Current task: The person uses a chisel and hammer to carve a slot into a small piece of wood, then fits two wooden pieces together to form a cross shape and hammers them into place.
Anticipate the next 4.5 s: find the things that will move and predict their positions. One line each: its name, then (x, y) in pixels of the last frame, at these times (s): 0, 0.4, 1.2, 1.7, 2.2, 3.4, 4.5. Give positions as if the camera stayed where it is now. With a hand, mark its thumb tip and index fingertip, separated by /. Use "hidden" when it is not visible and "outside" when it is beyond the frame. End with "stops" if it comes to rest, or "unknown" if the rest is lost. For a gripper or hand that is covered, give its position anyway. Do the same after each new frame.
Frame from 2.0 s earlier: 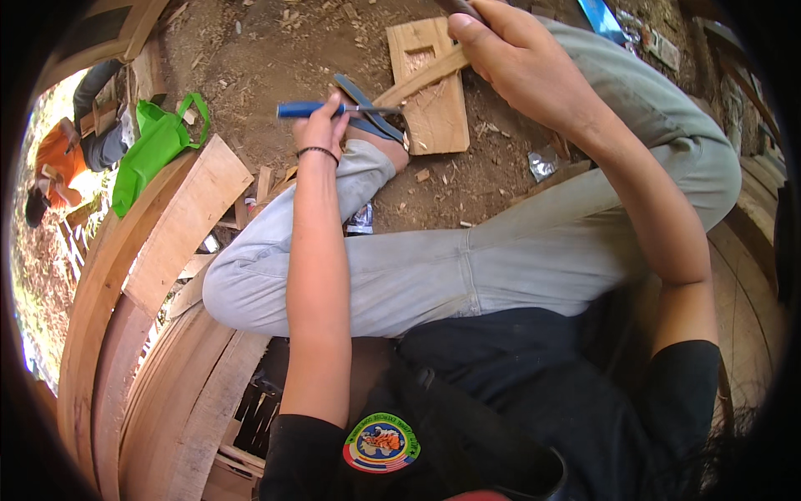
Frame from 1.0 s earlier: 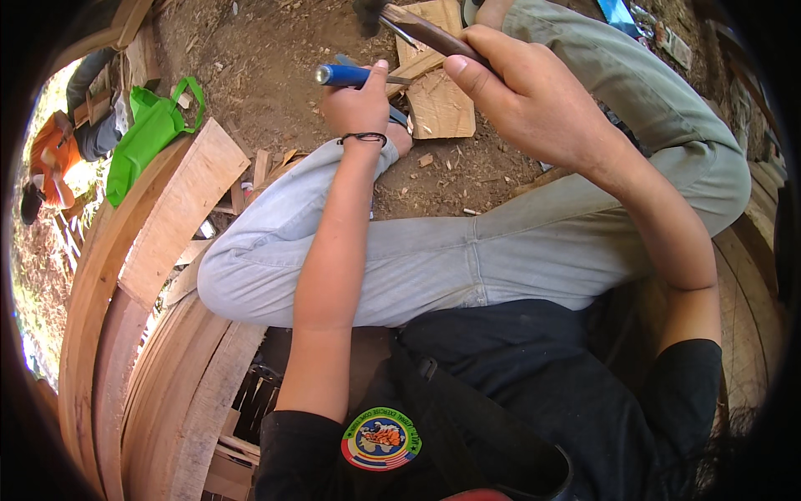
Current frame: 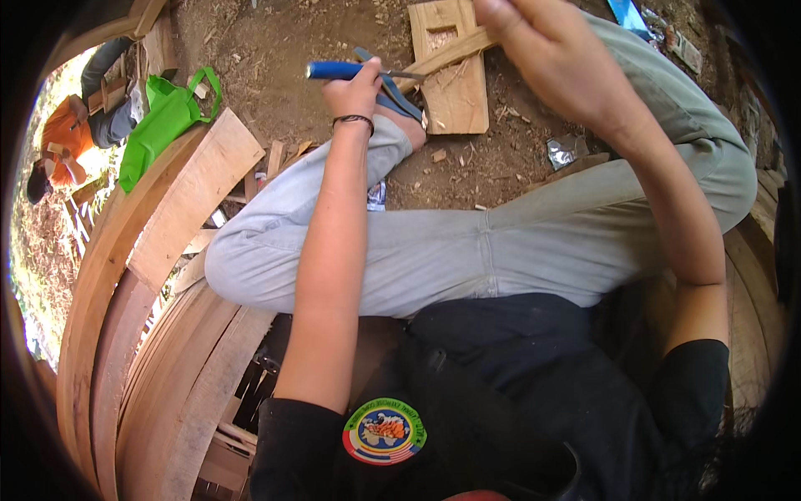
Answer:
blue-handled chisel: (353, 71) (357, 64) (371, 60) (387, 61) (404, 55) (386, 58) (409, 57)
wooden-handled claw hammer: hidden hidden hidden (465, 7) (431, 19) (464, 25) (461, 21)
left hand: (367, 62)/(364, 67) (374, 50)/(367, 56) (400, 51)/(387, 55) (416, 58)/(398, 54) (427, 63)/(409, 55) (409, 58)/(400, 59) (429, 59)/(408, 53)
right hand: (482, 5)/(493, 17) outside/(516, 29) (491, 7)/(511, 36) (480, 18)/(496, 34) (443, 73)/(465, 59) (485, 46)/(493, 51) (465, 55)/(466, 36)

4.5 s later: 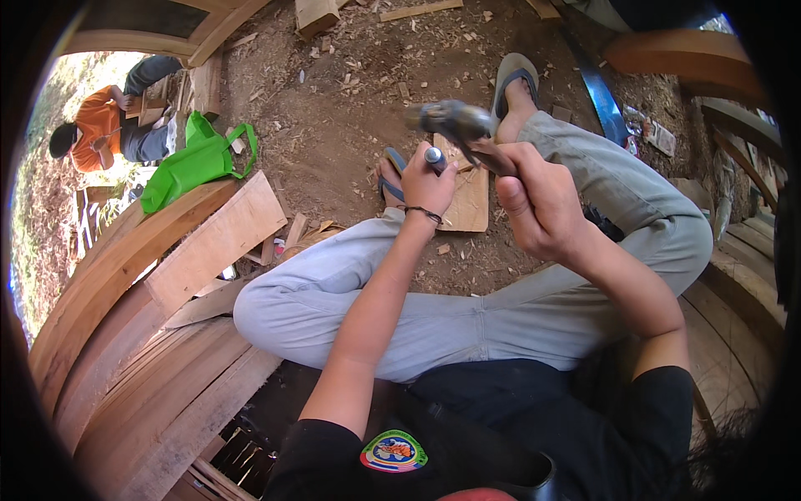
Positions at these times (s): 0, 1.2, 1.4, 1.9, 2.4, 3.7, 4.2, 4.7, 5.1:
blue-handled chisel: (438, 162) (406, 160) (410, 161) (422, 170) (389, 162) (404, 163) (410, 161) stops
wooden-handled claw hammer: (488, 154) (514, 102) (512, 107) (482, 149) (490, 154) (485, 143) stops
left hand: (453, 165)/(438, 159) (426, 156)/(410, 150) (428, 160)/(414, 153) (453, 173)/(440, 165) (408, 156)/(399, 157) (425, 156)/(417, 159) (432, 154)/(422, 156) stops
right hand: (487, 179)/(490, 165) (521, 123)/(528, 140) (519, 126)/(527, 143) (499, 176)/(512, 172) (490, 175)/(504, 176) (499, 167)/(511, 169) stops

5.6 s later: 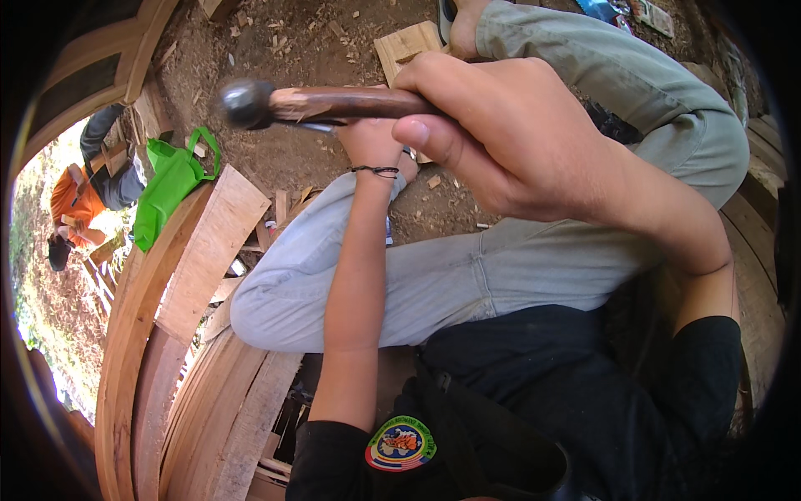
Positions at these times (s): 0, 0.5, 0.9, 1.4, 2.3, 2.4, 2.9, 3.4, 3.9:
blue-handled chisel: (348, 106) (344, 106) (336, 109) (350, 102) (381, 93) (379, 96) (364, 106) (344, 101) (351, 101)
wooden-handled claw hammer: (369, 104) (404, 102) (410, 39) (408, 50) (398, 109) (367, 119) (397, 86) (421, 10) (404, 28)
left hand: (399, 94)/(381, 95) (373, 95)/(360, 92) (354, 93)/(344, 97) (372, 88)/(361, 92) (390, 89)/(377, 92) (388, 93)/(382, 96) (385, 91)/(372, 91) (364, 89)/(349, 90) (371, 89)/(358, 90)
right hand: (402, 134)/(433, 113) (419, 116)/(441, 106) (420, 57)/(447, 59) (423, 68)/(454, 76) (406, 130)/(431, 112) (401, 134)/(431, 112) (415, 96)/(445, 79) (434, 35)/(472, 42) (426, 55)/(466, 59)

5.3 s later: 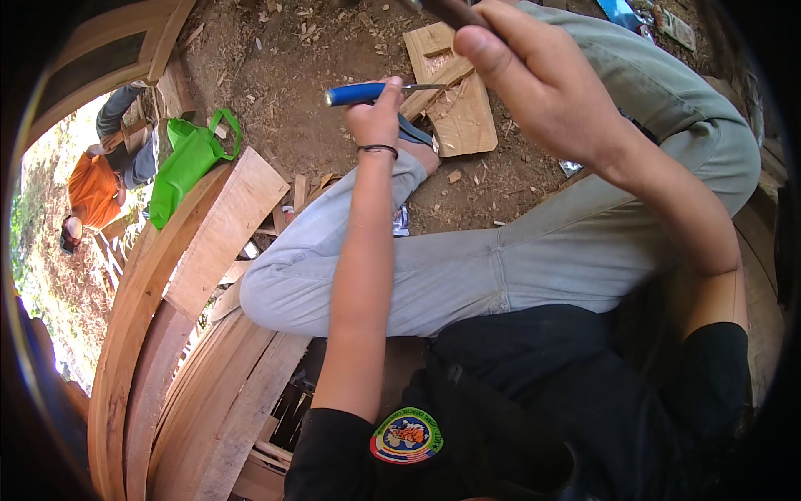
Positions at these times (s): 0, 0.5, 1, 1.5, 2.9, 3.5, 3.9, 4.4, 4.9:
blue-handled chisel: (377, 91) (380, 82) (385, 82) (387, 83) (374, 79) (390, 81) (392, 79) (406, 69) (396, 65)
wooden-handled claw hammer: (456, 14) (450, 13) (446, 16) (442, 23) hidden hidden hidden (427, 24) (430, 75)
left hand: (398, 78)/(382, 78) (403, 70)/(390, 72) (408, 71)/(395, 72) (409, 71)/(398, 74) (396, 76)/(386, 81) (412, 74)/(390, 70) (415, 71)/(393, 68) (435, 69)/(420, 69) (426, 73)/(413, 68)
right hand: (457, 43)/(474, 44) (464, 44)/(490, 55) (462, 47)/(480, 60) (459, 53)/(462, 53) (457, 8)/outside outside/(521, 2) outside/(517, 6) (448, 73)/(482, 62) (446, 100)/(470, 80)

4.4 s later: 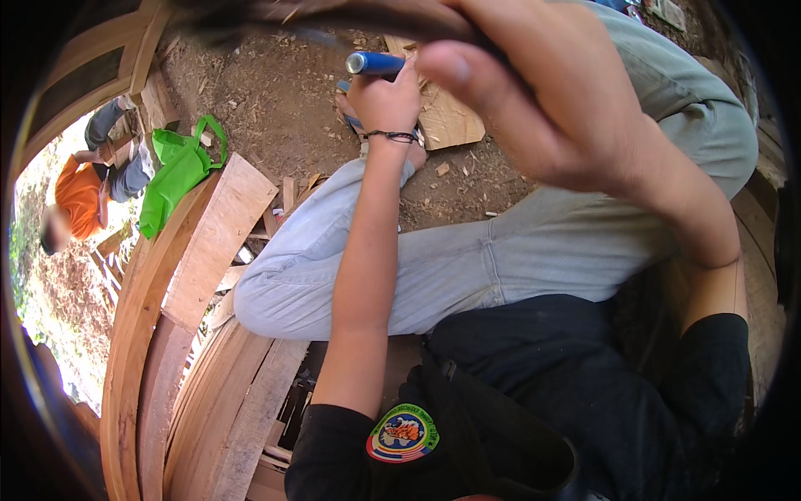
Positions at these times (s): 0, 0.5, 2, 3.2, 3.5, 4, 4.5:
blue-handled chisel: (388, 64) (377, 59) (377, 79) (379, 77) (405, 69) (399, 71) (353, 87)
wooden-handled claw hammer: (400, 19) (410, 71) outside (428, 15) (445, 10) (425, 49) (462, 64)
left hand: (418, 62)/(403, 63) (409, 66)/(396, 62) (401, 68)/(377, 67) (405, 67)/(381, 69) (430, 63)/(405, 66) (423, 61)/(399, 58) (370, 70)/(364, 75)
right hand: (426, 71)/(463, 56) (428, 96)/(452, 74) (453, 20)/(491, 31) (446, 51)/(478, 45) (426, 54)/(454, 37) (450, 60)/(467, 45) outside

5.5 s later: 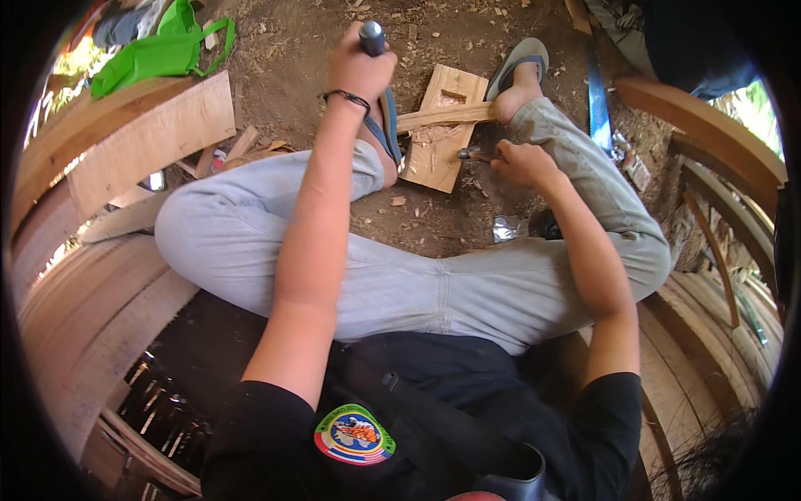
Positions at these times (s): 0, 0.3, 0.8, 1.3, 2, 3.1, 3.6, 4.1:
blue-handled chisel: (372, 41) (388, 21) (345, 21) (380, 12) (397, 64) (363, 48) stops
wooden-handled claw hammer: (489, 158) (494, 158) (496, 159) (489, 160) (491, 162) (495, 178) (490, 171) (487, 174)
left hand: (391, 55)/(382, 47) (393, 41)/(380, 33) (357, 28)/(347, 28) (360, 34)/(347, 30) (377, 64)/(377, 56) (260, 128)/(260, 122) (263, 128)/(260, 125) (267, 131)/(259, 131)
right hand: (497, 162)/(505, 156) (498, 161)/(508, 160) (490, 165)/(497, 164) (495, 169)/(500, 165) (494, 168)/(503, 162) (493, 182)/(501, 181) (491, 179)/(498, 179) (487, 184)/(491, 182)

